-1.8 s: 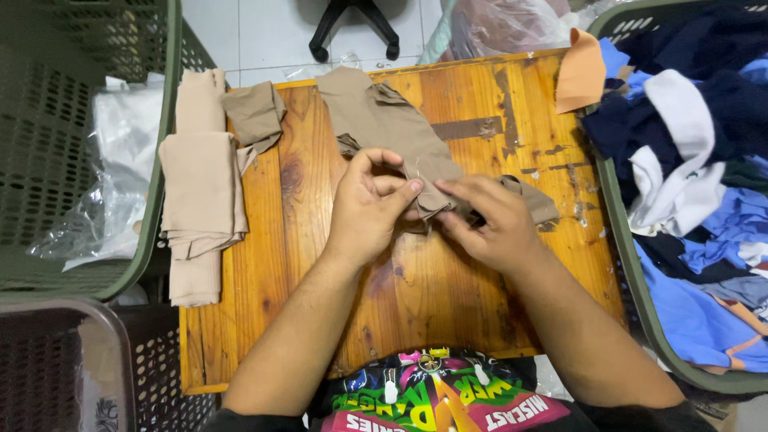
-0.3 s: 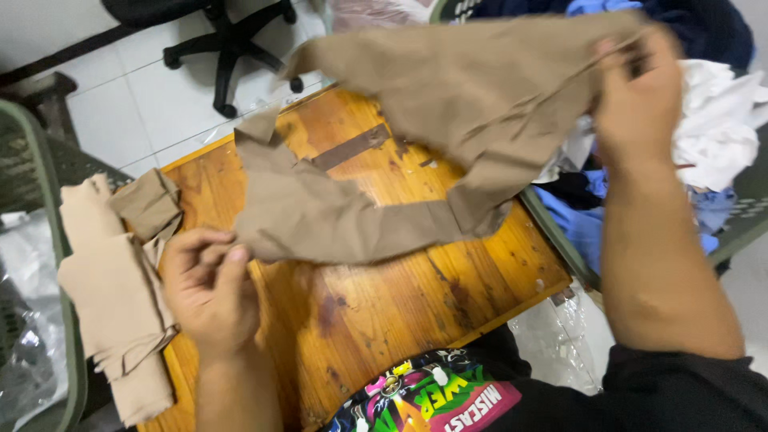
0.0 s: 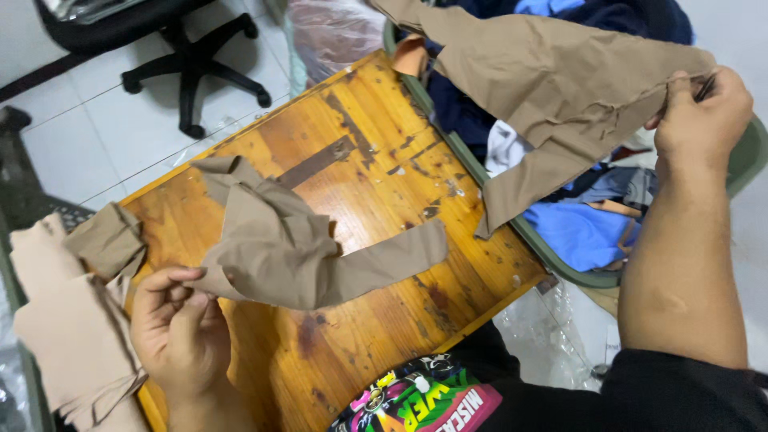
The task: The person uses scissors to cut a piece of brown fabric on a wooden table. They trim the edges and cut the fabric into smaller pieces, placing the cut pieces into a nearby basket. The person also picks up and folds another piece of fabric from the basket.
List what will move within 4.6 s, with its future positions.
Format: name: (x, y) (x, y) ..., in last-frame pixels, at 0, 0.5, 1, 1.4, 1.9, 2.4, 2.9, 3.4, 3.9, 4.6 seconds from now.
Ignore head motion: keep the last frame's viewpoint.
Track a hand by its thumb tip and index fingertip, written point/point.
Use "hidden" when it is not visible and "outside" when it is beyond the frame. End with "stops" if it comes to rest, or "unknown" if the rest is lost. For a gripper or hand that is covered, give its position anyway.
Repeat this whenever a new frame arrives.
brown fabric piece with narrow strip: (288, 252) (348, 224) (181, 285) (204, 277) (228, 256) (178, 314) (183, 291) stops
large brown fabric piece: (558, 84) (533, 109) stops
small black scissors: (703, 88) (552, 172) (384, 265) (388, 180) (366, 168) (319, 171) (319, 176) (348, 151) (326, 186) (305, 200)
left hand: (203, 296)/(190, 277) (359, 254)/(352, 235) (12, 343)/outside (53, 290)/outside (270, 287)/(220, 249) (261, 225)/(224, 185) (271, 199)/(274, 194) (269, 212)/(263, 199) (229, 190)/(234, 186) (247, 193)/(248, 198)
right hand: (678, 71)/(677, 90) (582, 168)/(595, 115) (369, 287)/(358, 270) (362, 198)/(361, 187) (336, 192)/(321, 154) (292, 192)/(275, 167) (288, 222)/(285, 140) (314, 154)/(313, 145) (298, 208)/(299, 194) (297, 209)/(281, 199)

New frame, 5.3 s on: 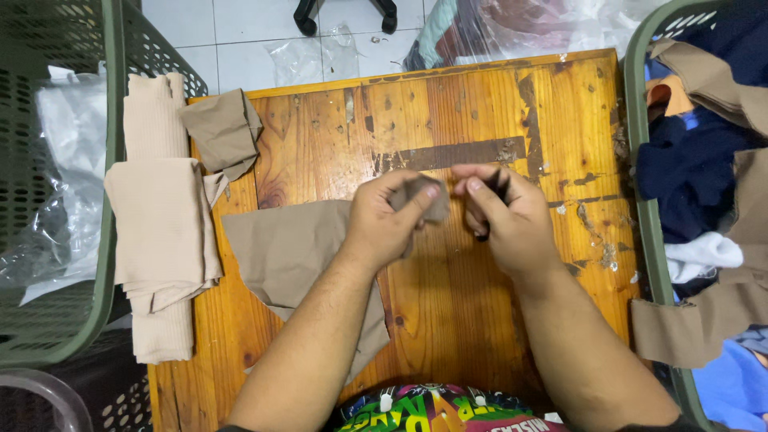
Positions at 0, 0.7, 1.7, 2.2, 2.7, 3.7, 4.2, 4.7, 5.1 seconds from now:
brown fabric piece with narrow strip: (306, 240) (289, 252) (296, 250) (300, 249) (301, 249) (289, 243) (323, 283) (296, 227) (337, 189)
small black scissors: (494, 192) (447, 194) (442, 196) (443, 195) (444, 195) (543, 159) (402, 246) (462, 207) (451, 216)
left hand: (434, 192)/(433, 188) (421, 182)/(410, 178) (433, 191)/(421, 173) (438, 197)/(426, 171) (433, 187)/(430, 179) (388, 179)/(390, 139) (315, 261)/(329, 224) (367, 308)/(349, 228) (383, 262)/(360, 204)
right hand: (472, 183)/(457, 171) (455, 196)/(435, 191) (451, 199)/(436, 212) (452, 197)/(439, 218) (449, 200)/(442, 211) (514, 159)/(525, 162) (382, 261)/(367, 219) (441, 221)/(438, 195) (434, 237)/(453, 224)

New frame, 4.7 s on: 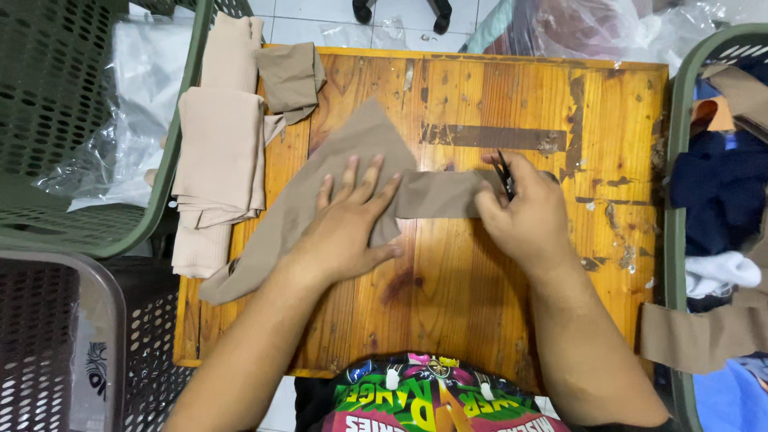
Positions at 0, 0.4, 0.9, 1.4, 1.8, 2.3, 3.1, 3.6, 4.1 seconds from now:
brown fabric piece with narrow strip: (348, 168) (390, 143) (375, 150) (389, 160) (387, 158) (388, 159) (389, 159) (399, 179) (399, 175)
small black scissors: (505, 176) (490, 188) (462, 214) (441, 209) (435, 202) (440, 207) (435, 199) (461, 206) (465, 208)
left hand: (399, 255)/(396, 179) (421, 215)/(409, 160) (407, 205)/(436, 185) (416, 219)/(434, 180) (415, 225)/(432, 175) (417, 225)/(430, 174) (385, 172)/(354, 114) (360, 160)/(356, 153) (372, 163)/(380, 138)
right hand: (482, 187)/(484, 161) (471, 204)/(490, 196) (468, 216)/(453, 220) (449, 216)/(457, 238) (437, 215)/(457, 223) (440, 229)/(454, 209) (451, 205)/(443, 213) (449, 210)/(448, 220) (453, 207)/(450, 227)

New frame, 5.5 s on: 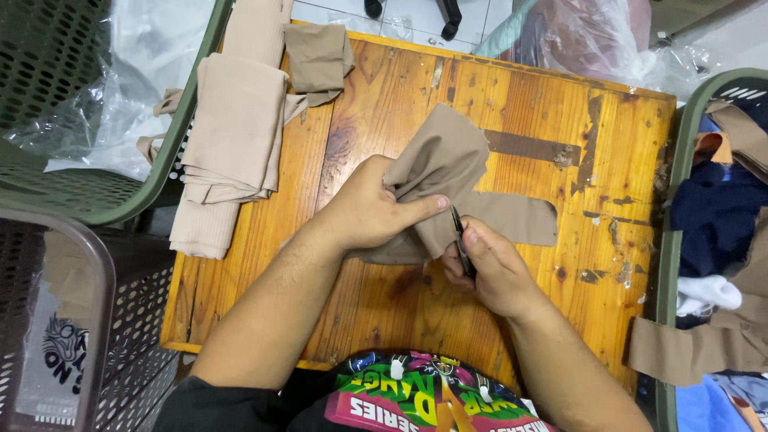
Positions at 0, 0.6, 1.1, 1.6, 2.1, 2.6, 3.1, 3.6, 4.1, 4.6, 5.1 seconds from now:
brown fabric piece with narrow strip: (438, 180) (438, 179) (439, 179) (439, 178) (439, 180) (440, 175) (444, 184) (445, 187) (447, 186) stops
left hand: (448, 207)/(437, 198) (446, 199)/(441, 197) (449, 200)/(449, 192) (450, 198)/(450, 188) (451, 200)/(452, 189) (439, 194)/(443, 187) (447, 196)/(449, 197) (449, 203)/(444, 207) (447, 202)/(444, 208) (445, 205)/(443, 208) (449, 195)/(459, 191)

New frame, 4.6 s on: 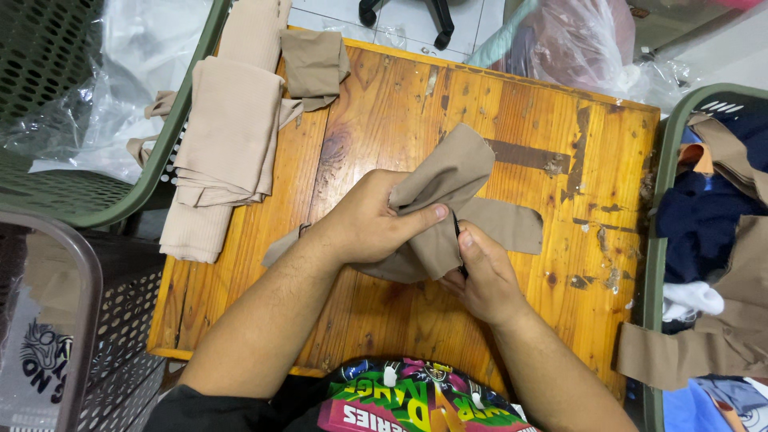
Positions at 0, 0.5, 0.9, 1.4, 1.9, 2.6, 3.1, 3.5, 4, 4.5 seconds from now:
left hand: (441, 211)/(439, 215) (445, 201)/(455, 198) (445, 221)/(441, 214) (445, 225)/(440, 220) (445, 221)/(445, 220) (452, 217)/(452, 210) (440, 199)/(458, 184) (444, 210)/(463, 186) stops
right hand: (467, 235)/(446, 260) (470, 234)/(447, 259) (468, 229)/(443, 253) (466, 229)/(440, 251) (462, 229)/(445, 256) (462, 229)/(446, 256) (470, 228)/(445, 247) (471, 229)/(437, 233) (470, 233)/(433, 223) (470, 229)/(429, 236)

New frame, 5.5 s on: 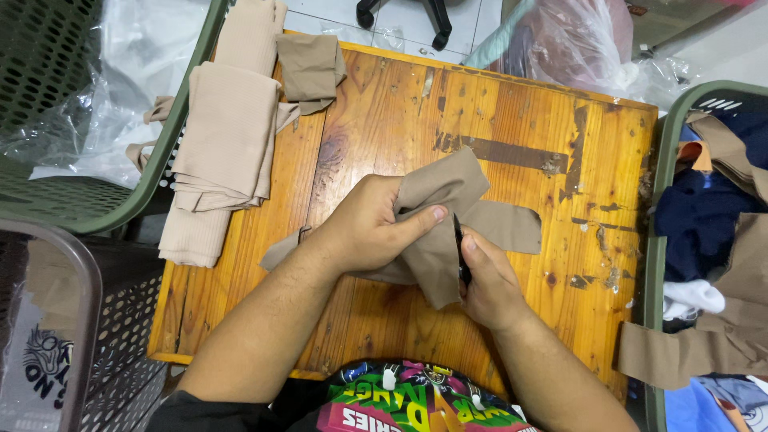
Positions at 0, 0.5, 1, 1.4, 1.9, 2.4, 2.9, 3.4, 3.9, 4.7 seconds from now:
left hand: (439, 211)/(462, 193) (439, 209)/(462, 193) (438, 214)/(456, 198) (430, 202)/(451, 196) (441, 216)/(456, 204) (440, 213)/(457, 199) (438, 214)/(453, 206) (440, 212)/(453, 207) (439, 214)/(451, 210) (437, 224)/(443, 232)
right hand: (466, 239)/(430, 239) (461, 233)/(425, 237) (463, 234)/(433, 246) (463, 231)/(433, 241) (465, 236)/(426, 236) (464, 236)/(429, 236) (466, 236)/(435, 245) (462, 234)/(432, 247) (461, 237)/(436, 252) (467, 239)/(444, 259)

